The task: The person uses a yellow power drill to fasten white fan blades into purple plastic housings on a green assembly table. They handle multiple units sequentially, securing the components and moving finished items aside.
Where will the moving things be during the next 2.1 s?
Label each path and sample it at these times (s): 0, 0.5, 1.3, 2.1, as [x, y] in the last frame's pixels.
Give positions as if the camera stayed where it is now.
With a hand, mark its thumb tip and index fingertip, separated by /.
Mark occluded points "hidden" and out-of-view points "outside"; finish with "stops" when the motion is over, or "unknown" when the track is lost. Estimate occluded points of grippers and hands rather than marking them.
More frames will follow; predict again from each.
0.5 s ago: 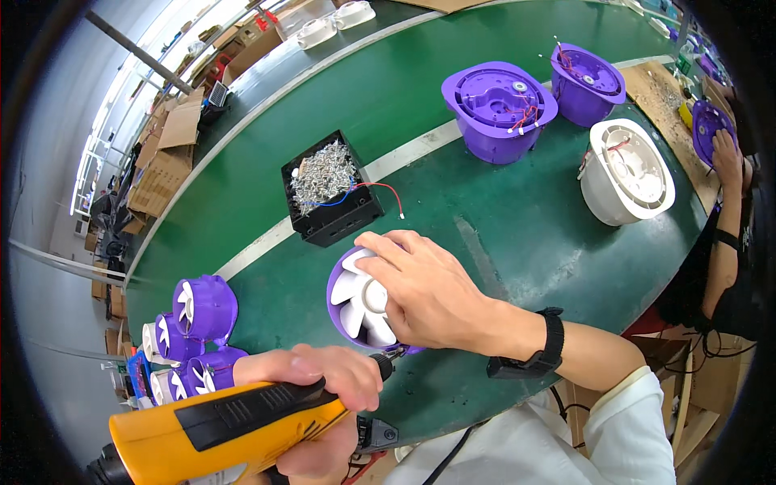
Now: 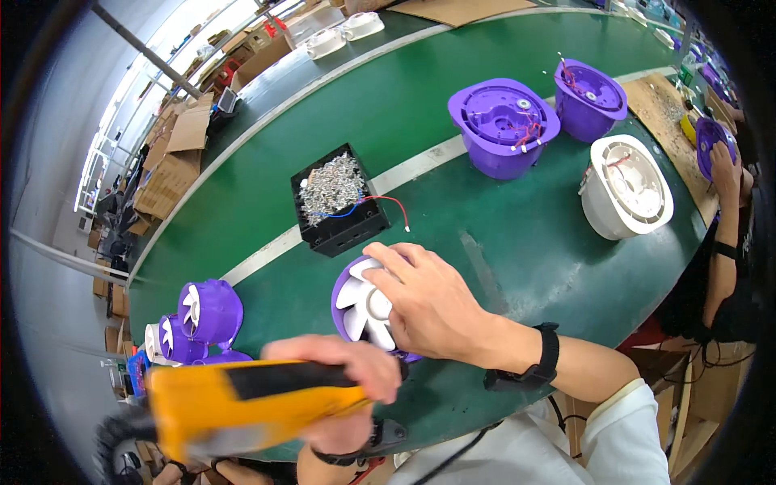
yellow power drill: [269, 400] [250, 418] [255, 427] [256, 416]
left hand: [290, 452]/[316, 343] [270, 470]/[287, 357] [284, 478]/[295, 358] [295, 445]/[315, 353]

